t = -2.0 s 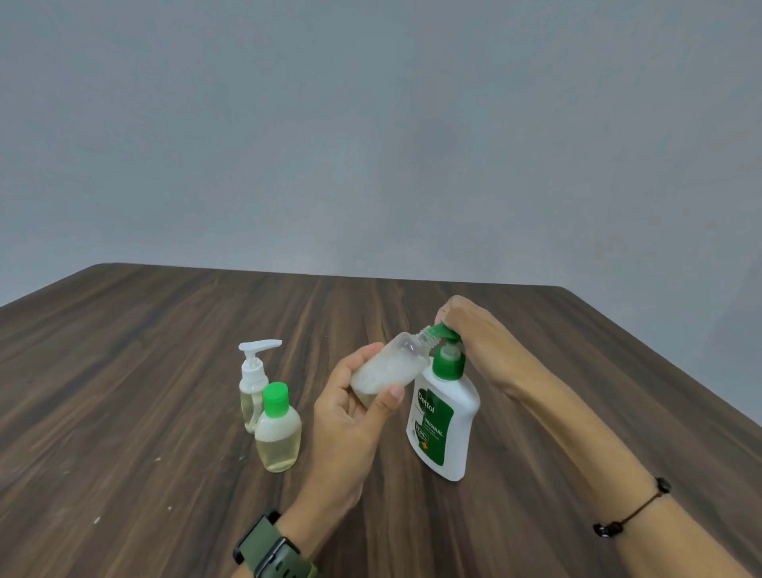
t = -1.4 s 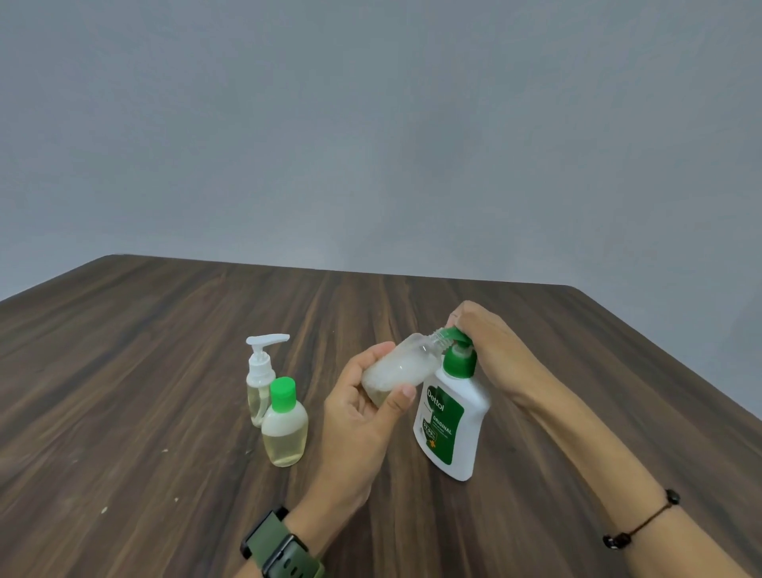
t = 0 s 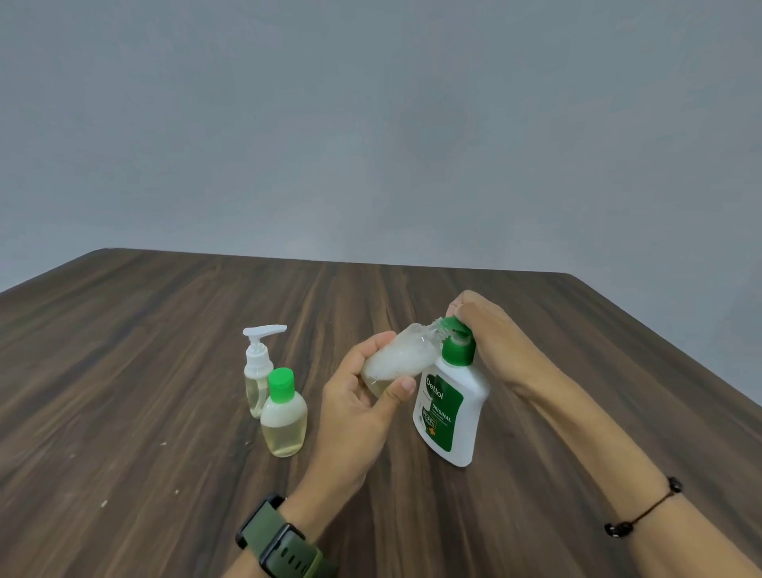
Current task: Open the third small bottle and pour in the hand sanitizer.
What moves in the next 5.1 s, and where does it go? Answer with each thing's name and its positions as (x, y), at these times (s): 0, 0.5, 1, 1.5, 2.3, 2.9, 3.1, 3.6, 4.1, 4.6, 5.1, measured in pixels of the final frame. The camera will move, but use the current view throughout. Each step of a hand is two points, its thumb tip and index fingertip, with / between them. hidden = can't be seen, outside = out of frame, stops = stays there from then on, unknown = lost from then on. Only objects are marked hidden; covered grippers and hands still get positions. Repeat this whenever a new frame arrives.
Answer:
left hand: (415, 383)/(396, 337) (414, 384)/(396, 336) (411, 385)/(392, 337) (418, 384)/(393, 337) (418, 377)/(394, 331) (422, 384)/(395, 336) (419, 381)/(393, 334) (418, 378)/(394, 331) (412, 378)/(394, 331) (414, 379)/(394, 332) (431, 381)/(396, 332)

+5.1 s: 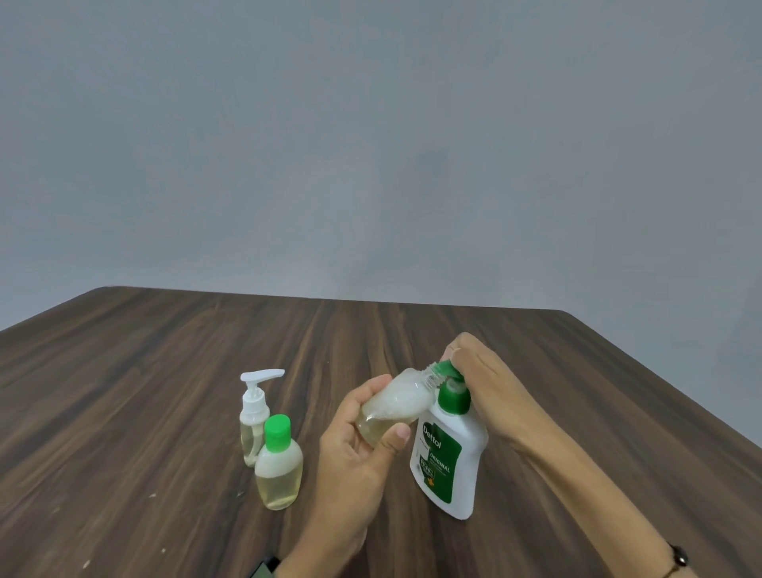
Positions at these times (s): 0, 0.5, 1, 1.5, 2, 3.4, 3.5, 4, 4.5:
left hand: (428, 432)/(393, 378) (428, 435)/(394, 381) (425, 428)/(393, 381) (411, 436)/(389, 385) (415, 433)/(391, 385) (416, 435)/(393, 387) (427, 431)/(394, 379) (414, 433)/(392, 382) (426, 435)/(394, 378)

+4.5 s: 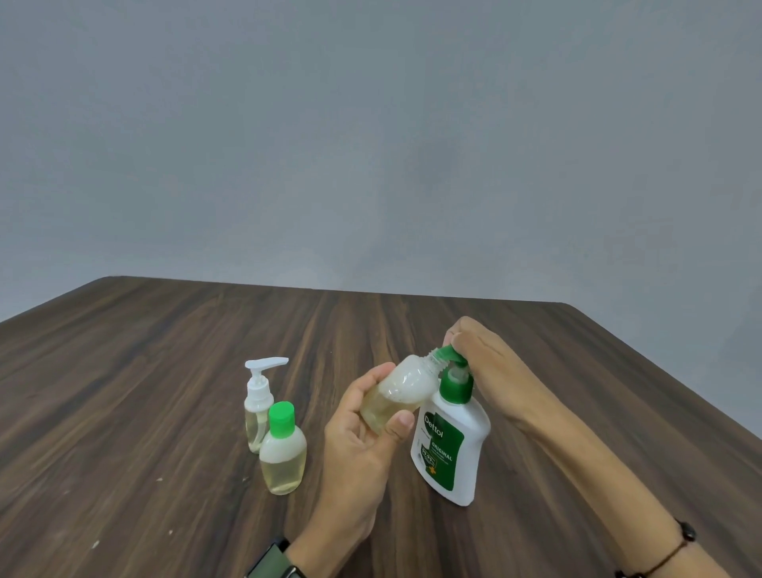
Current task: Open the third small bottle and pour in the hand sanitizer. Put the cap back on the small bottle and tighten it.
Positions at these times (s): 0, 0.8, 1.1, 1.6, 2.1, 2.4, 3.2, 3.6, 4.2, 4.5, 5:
small clear bottle: (401, 391) (401, 393) (401, 398) (399, 393) (398, 395) (397, 396) (400, 398) (405, 402) (309, 452) (297, 471) (311, 470)
small white bottle cap: hidden hidden hidden hidden hidden hidden hidden hidden (350, 504) (353, 489) (347, 396)
large white Dettol bottle with green pump: (450, 437) (451, 437) (449, 438) (450, 436) (450, 436) (450, 437) (450, 434) (453, 435) (443, 467) stops
left hand: (430, 421)/(397, 366) (429, 421)/(395, 367) (428, 427)/(396, 373) (424, 418)/(397, 369) (424, 421)/(399, 370) (421, 420)/(396, 371) (419, 413)/(398, 376) (424, 430)/(408, 386) (289, 484)/(320, 418) (303, 526)/(314, 442) (317, 533)/(319, 438)
right hand: (452, 335)/(452, 355) (451, 336)/(450, 356) (454, 344)/(454, 365) (453, 338)/(452, 358) (456, 335)/(453, 354) (454, 339)/(453, 360) (453, 328)/(445, 352) (459, 329)/(443, 344) (379, 458)/(362, 462) (352, 471)/(332, 452) (353, 397)/(326, 379)

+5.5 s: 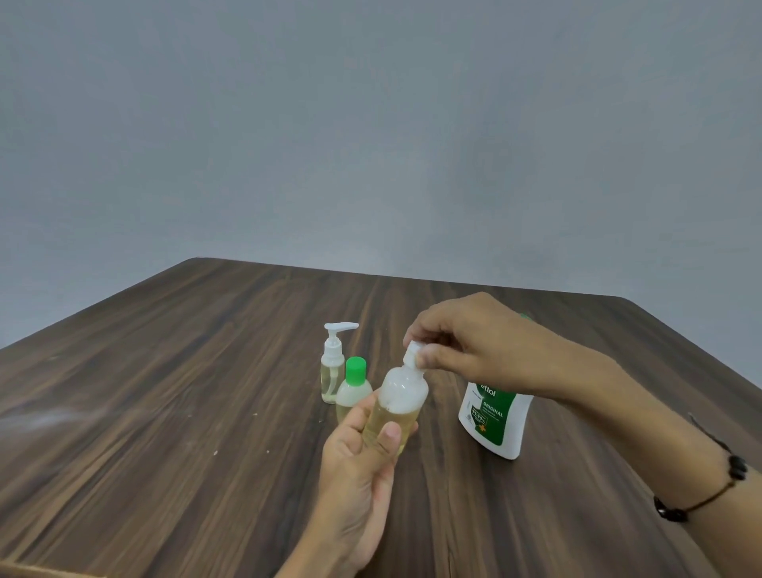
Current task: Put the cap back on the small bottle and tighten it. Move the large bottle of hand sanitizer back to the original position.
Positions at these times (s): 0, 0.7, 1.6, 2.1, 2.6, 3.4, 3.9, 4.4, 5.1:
small clear bottle: (398, 403) (398, 388) (394, 393) (408, 406) (412, 425) (417, 409) (420, 398) stops
small white bottle cap: (414, 354) (416, 340) (409, 347) (414, 366) (413, 387) hidden hidden hidden hidden
large white Dettol bottle with green pump: (497, 404) (497, 404) (497, 404) (497, 404) (497, 404) (497, 404) (497, 404) (497, 404) (503, 372)
left hand: (410, 438)/(400, 385) (406, 417)/(399, 372) (403, 416)/(401, 373) (389, 426)/(381, 383) (386, 432)/(390, 390) (460, 397)/(466, 356) (462, 319)/(475, 279) (463, 337)/(475, 316) (482, 342)/(492, 329)
right hand: (407, 353)/(406, 354) (417, 283)/(444, 329) (398, 353)/(393, 342) (405, 363)/(401, 357) (407, 386)/(399, 371) (535, 376)/(517, 359) (531, 354)/(525, 324) (528, 370)/(541, 343) (524, 360)/(525, 350)

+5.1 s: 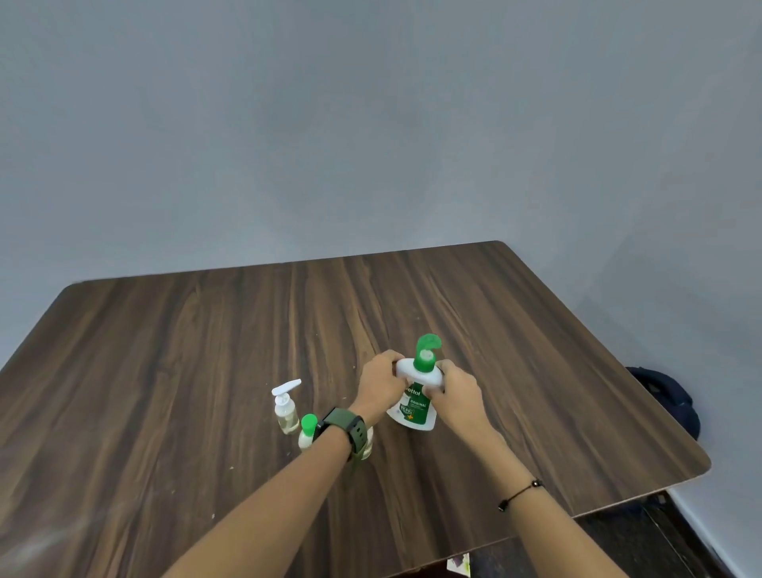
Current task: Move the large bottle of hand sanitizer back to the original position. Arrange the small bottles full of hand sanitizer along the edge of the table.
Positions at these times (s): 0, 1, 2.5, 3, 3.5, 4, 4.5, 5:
small clear bottle: (368, 442) (368, 442) (368, 442) (368, 442) (368, 442) (368, 442) (363, 436) (372, 388)
small white bottle cap: hidden hidden hidden hidden (361, 422) (361, 422) (360, 423) (372, 375)
large white Dettol bottle with green pump: (418, 387) (291, 187) (287, 242) stops
left hand: (401, 382)/(406, 365) (276, 173)/(270, 163) (270, 229)/(261, 217) (282, 195)/(283, 173) (285, 282)/(272, 252) (341, 435)/(333, 400) (367, 447)/(373, 427) (376, 395)/(370, 375)
right hand: (431, 388)/(431, 376) (298, 173)/(297, 160) (298, 229)/(295, 215) (318, 187)/(315, 169) (333, 265)/(328, 244) (380, 396)/(358, 374) (365, 443)/(361, 430) (370, 394)/(368, 384)

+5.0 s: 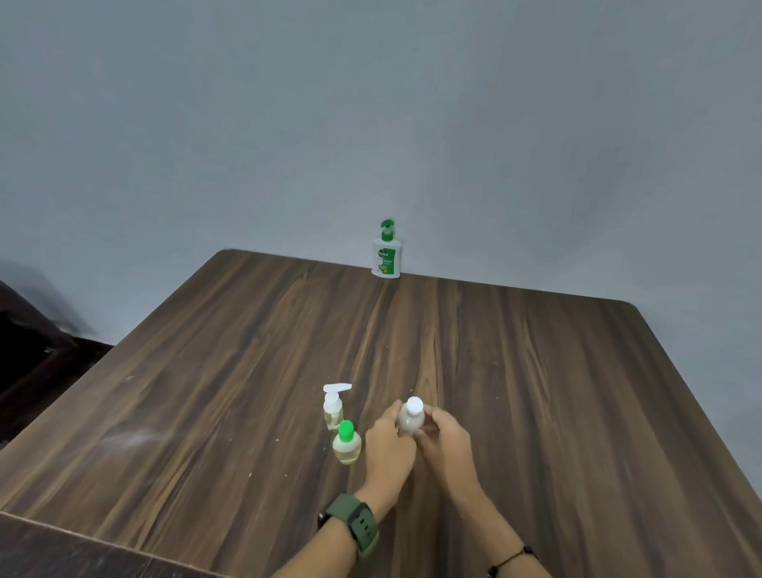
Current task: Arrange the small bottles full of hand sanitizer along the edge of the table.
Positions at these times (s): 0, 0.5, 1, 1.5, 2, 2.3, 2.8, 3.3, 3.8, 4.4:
small clear bottle: (411, 420) (430, 259) (417, 241) (416, 264) stops
small white bottle cap: (414, 406) (432, 242) (420, 228) (418, 254) stops
small bottle with green cap: (346, 445) (346, 445) (346, 445) (346, 445) (346, 445) (346, 445) (346, 445) (346, 445) (346, 445) (378, 394)
left hand: (413, 428)/(414, 405) (419, 264)/(436, 251) (409, 246)/(412, 235) (411, 271)/(415, 260) (406, 276)/(406, 263) (403, 250)/(404, 234) (390, 225)/(392, 200) (315, 369)/(318, 328) (326, 480)/(329, 444) (371, 402)/(378, 393)
right hand: (408, 425)/(410, 414) (430, 262)/(432, 255) (419, 241)/(421, 241) (416, 263)/(417, 260) (423, 265)/(423, 266) (432, 243)/(434, 236) (440, 216)/(436, 199) (407, 355)/(394, 333) (371, 458)/(360, 437) (386, 400)/(381, 389)

